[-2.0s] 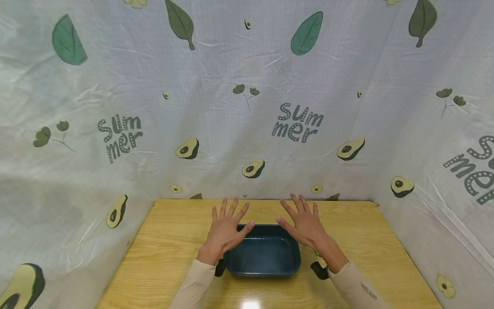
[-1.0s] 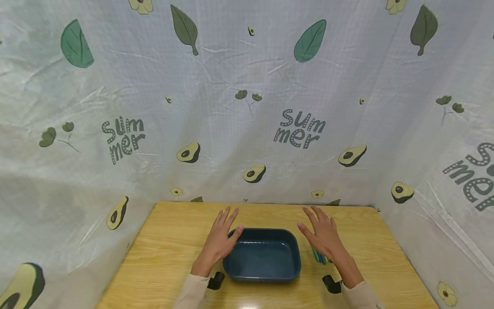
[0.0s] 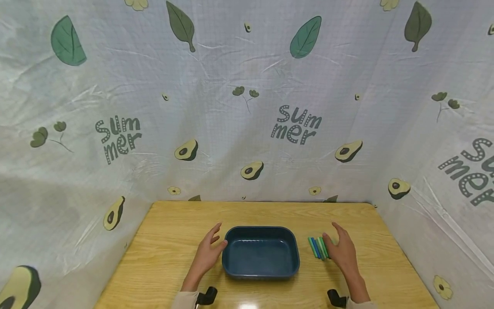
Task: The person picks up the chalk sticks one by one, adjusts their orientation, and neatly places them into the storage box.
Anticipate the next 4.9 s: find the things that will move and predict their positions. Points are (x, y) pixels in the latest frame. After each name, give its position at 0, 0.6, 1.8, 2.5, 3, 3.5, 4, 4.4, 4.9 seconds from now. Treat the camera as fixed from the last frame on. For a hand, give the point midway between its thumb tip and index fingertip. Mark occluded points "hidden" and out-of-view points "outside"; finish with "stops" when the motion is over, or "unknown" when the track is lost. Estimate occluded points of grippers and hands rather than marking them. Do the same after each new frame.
green chalk stick: hidden (330, 241) (330, 241) (329, 241) (329, 237) (320, 231) (302, 227) (292, 224) (276, 227)
left hand: (221, 231) (220, 237) (222, 240) stops
right hand: (325, 227) (331, 238) (330, 243) (330, 242) (327, 237) (320, 227) (302, 221) (290, 219) (275, 222)

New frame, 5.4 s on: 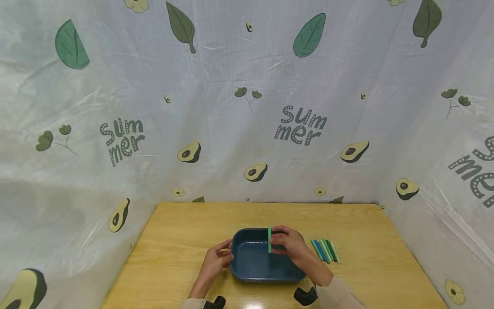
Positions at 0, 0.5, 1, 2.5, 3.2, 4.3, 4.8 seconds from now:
green chalk stick: (269, 240) (259, 244) (254, 247) (244, 254) stops
right hand: (267, 233) (257, 239) (251, 242) (258, 233) (292, 224) (334, 238) (337, 242)

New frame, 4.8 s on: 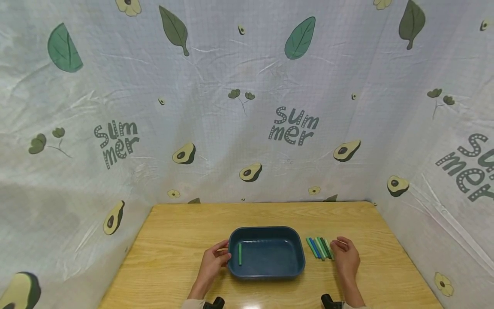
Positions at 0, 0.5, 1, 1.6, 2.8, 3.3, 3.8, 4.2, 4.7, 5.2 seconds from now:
pale green chalk stick: (330, 246) (330, 246) (326, 244) (326, 244) (326, 242) (318, 237) (308, 234) (298, 232) (288, 237) (272, 240)
right hand: (332, 240) (329, 244) (327, 246) (327, 246) (324, 238) (317, 231) (306, 228) (297, 227) (286, 230) (269, 234)

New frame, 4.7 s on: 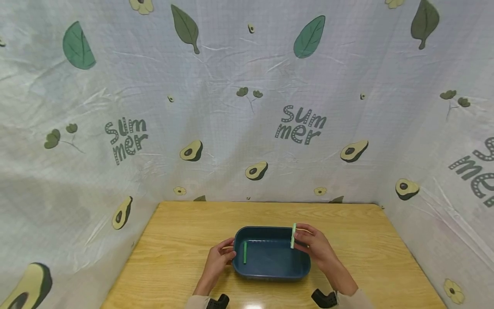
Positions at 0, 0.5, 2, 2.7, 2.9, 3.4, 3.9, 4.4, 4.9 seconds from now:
pale green chalk stick: (293, 236) (277, 239) (252, 247) (245, 251) stops
right hand: (291, 229) (275, 233) (248, 242) (250, 241) (253, 236) (269, 228) (294, 226) (317, 230) (330, 235)

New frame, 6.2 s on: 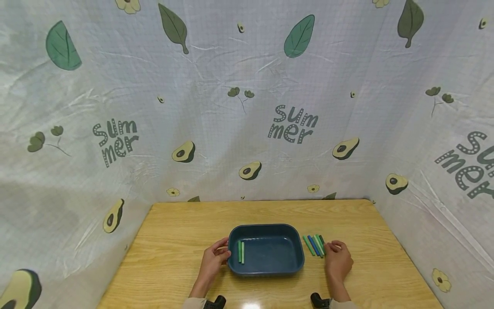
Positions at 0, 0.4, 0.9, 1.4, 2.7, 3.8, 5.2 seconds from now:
dark green chalk stick: (323, 243) (323, 241) (323, 241) (327, 239) (315, 231) (289, 228) (258, 244)
right hand: (326, 243) (324, 244) (324, 244) (328, 242) (314, 228) (287, 225) (256, 242)

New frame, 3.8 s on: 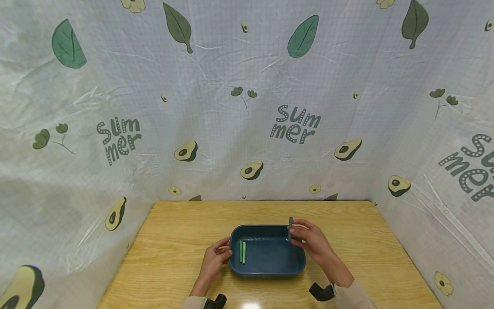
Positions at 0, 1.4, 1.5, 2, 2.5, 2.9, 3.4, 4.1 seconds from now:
dark green chalk stick: (290, 228) (259, 244) (258, 245) (255, 250) (246, 252) stops
right hand: (288, 225) (257, 241) (255, 243) (252, 247) (251, 244) (257, 238) (269, 230) (300, 226)

